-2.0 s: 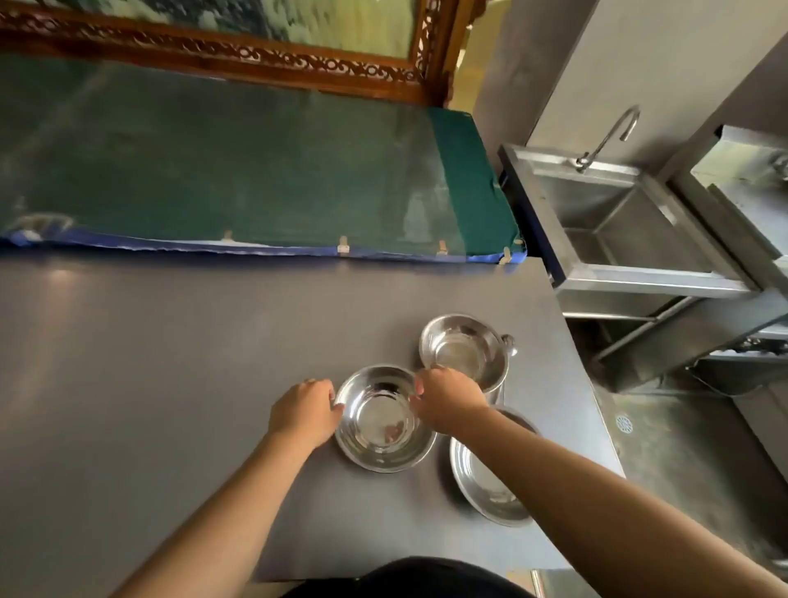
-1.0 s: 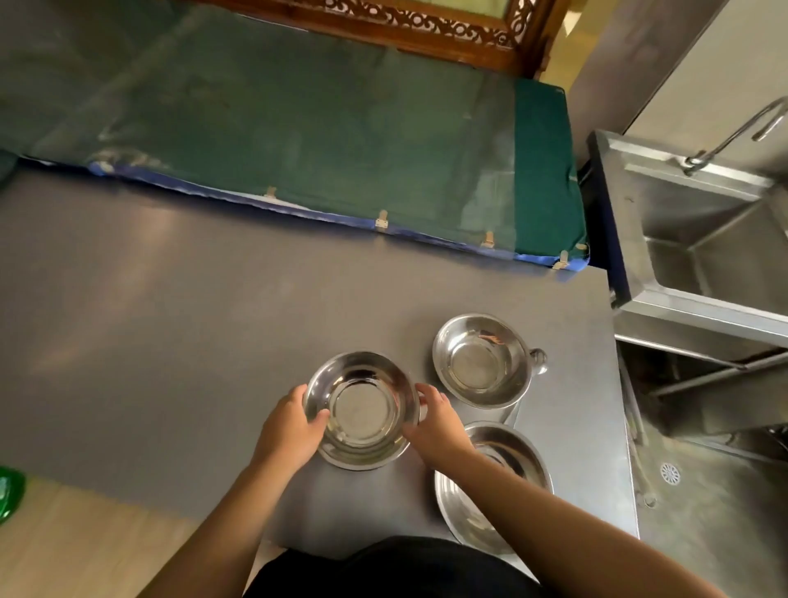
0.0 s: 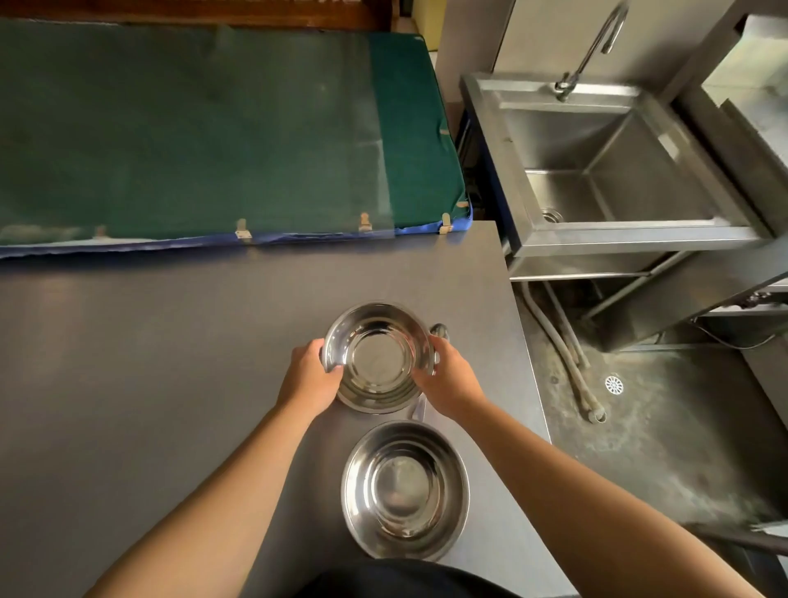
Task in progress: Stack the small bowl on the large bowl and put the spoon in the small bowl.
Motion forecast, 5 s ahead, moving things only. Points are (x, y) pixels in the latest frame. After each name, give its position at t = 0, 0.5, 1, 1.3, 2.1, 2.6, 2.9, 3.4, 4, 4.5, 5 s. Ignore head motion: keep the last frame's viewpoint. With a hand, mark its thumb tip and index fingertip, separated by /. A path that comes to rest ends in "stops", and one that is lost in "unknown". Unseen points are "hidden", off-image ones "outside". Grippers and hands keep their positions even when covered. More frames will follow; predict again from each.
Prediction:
small steel bowl: (379, 355) (375, 359) (344, 380) (317, 401) (263, 424) hidden hidden hidden hidden hidden hidden
large steel bowl: (405, 490) (405, 490) (405, 493) (396, 508) (311, 479) (284, 461) (279, 460) (290, 453) (326, 430) stops
steel spoon: (437, 338) (437, 338) (437, 338) (437, 338) (437, 338) (437, 338) (437, 338) (437, 338) (430, 368) (425, 377) (365, 393)
left hand: (338, 367)/(330, 347) (327, 376)/(322, 341) (293, 402)/(295, 367) (265, 429)/(265, 390) (239, 473)/(235, 438) (228, 466)/(230, 455) (233, 472)/(227, 457) (246, 470)/(238, 443) (289, 449)/(271, 414) (295, 451)/(273, 413) (299, 458)/(274, 416)
right hand: (419, 364)/(416, 351) (410, 378)/(422, 347) (422, 441)/(425, 415) (436, 456)/(425, 448) (370, 439)/(364, 433) (344, 429)/(340, 417) (337, 425)/(336, 419) (352, 425)/(351, 412) (423, 377)/(433, 365) (423, 390)/(429, 397) (384, 416)/(388, 415)

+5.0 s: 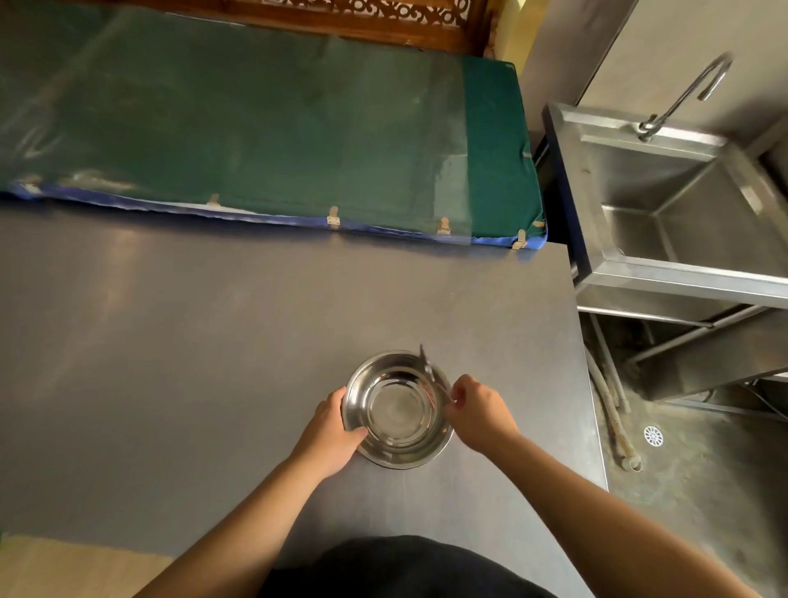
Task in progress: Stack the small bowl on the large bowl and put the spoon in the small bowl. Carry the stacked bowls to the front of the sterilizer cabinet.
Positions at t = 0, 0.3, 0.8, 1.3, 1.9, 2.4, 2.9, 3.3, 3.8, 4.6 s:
large steel bowl: (398, 409) (397, 409) (395, 408) (398, 410) (406, 390) (548, 382) outside hidden hidden hidden
steel spoon: (433, 381) (406, 418) (397, 415) (413, 430) (420, 413) (564, 428) outside hidden hidden hidden
left hand: (366, 428)/(346, 386) (365, 433)/(347, 392) (362, 444)/(346, 405) (365, 416)/(345, 382) (350, 374)/(368, 359) (481, 332)/(500, 315) outside unknown
right hand: (450, 404)/(455, 404) (423, 425)/(426, 421) (407, 424)/(408, 421) (454, 406)/(450, 388) (465, 418)/(458, 396) (628, 444)/(636, 417) outside unknown

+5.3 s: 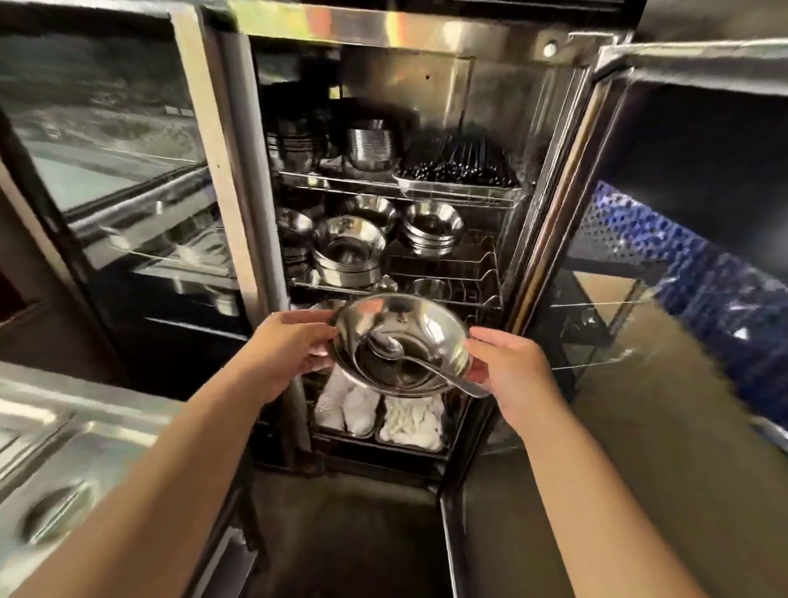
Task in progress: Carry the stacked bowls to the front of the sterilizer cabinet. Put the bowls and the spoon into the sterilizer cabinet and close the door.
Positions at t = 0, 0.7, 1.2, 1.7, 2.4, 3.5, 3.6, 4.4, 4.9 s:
large steel bowl: (403, 344) (432, 268) (444, 271) (450, 272) stops
steel spoon: (425, 365) (444, 281) (455, 282) (457, 281) (449, 276) (413, 334) (408, 339) (388, 340) hidden
left hand: (334, 334)/(339, 319) (401, 252)/(399, 251) (420, 263)/(414, 261) (420, 269)/(417, 265) (387, 308)/(387, 285) (371, 311)/(382, 289) (370, 311)/(382, 288) (374, 309)/(381, 287) (378, 310)/(381, 289)
right hand: (463, 343)/(468, 332) (469, 265)/(469, 266) (469, 263)/(480, 269) (472, 266)/(477, 269) (458, 283)/(455, 274) (415, 333)/(412, 330) (412, 339)/(411, 336) (394, 338)/(395, 338) (395, 327)/(400, 324)

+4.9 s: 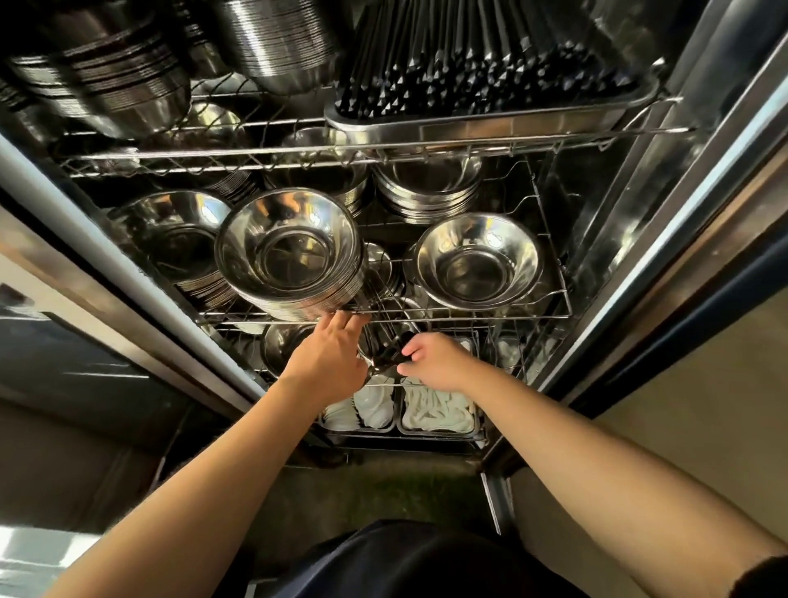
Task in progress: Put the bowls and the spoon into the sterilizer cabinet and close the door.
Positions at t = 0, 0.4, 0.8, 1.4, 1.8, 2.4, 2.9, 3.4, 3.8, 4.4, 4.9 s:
large steel bowl: (478, 260) (478, 260) (473, 260) (455, 266) (438, 268) (430, 269) (428, 269) (430, 270) (431, 270) (427, 276) (427, 276)
left hand: (363, 354)/(363, 310) (406, 323)/(395, 284) (463, 301)/(435, 249) (437, 311)/(409, 262) (421, 311)/(393, 265) (409, 322)/(389, 287) (407, 322)/(379, 282) (416, 310)/(376, 274) (412, 315)/(377, 279) (395, 516)/(392, 419) unknown
right hand: (396, 367)/(403, 353) (452, 305)/(454, 289) (483, 276)/(526, 237) (457, 299)/(503, 259) (443, 303)/(488, 260) (428, 310)/(468, 238) (425, 328)/(469, 248) (434, 325)/(469, 256) (433, 326)/(467, 254) (540, 531)/(569, 429) unknown

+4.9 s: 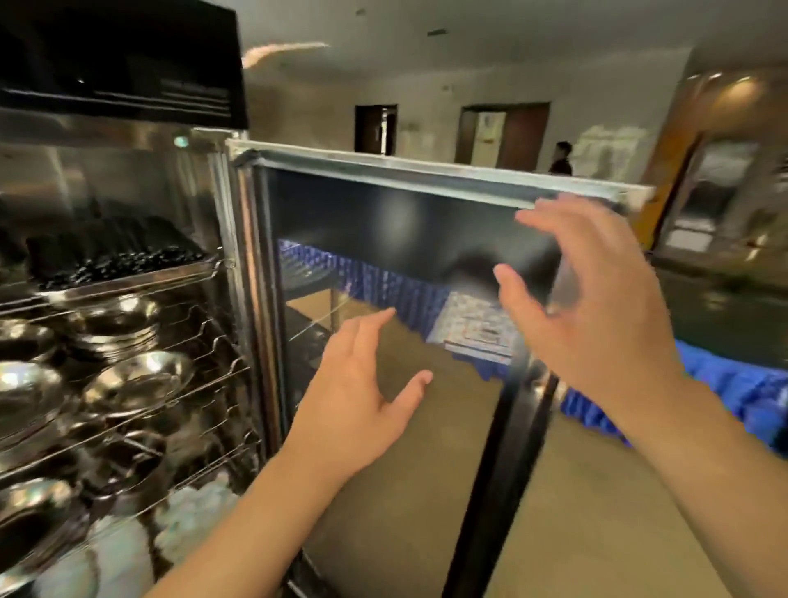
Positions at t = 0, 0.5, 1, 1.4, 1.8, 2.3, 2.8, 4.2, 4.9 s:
glass sterilizer cabinet door: (412, 364) (383, 366) (372, 382) (330, 460) (235, 439) (153, 405) (165, 363) (131, 331) (135, 343)
left hand: (428, 375)/(392, 309) (637, 359)/(569, 276) (596, 370)/(559, 299) (506, 420)/(437, 378) (200, 545)/outside outside outside outside outside
right hand: (508, 269)/(527, 221) (603, 275)/(657, 178) (606, 298)/(661, 186) (549, 364)/(559, 245) outside/(159, 468) outside outside outside outside

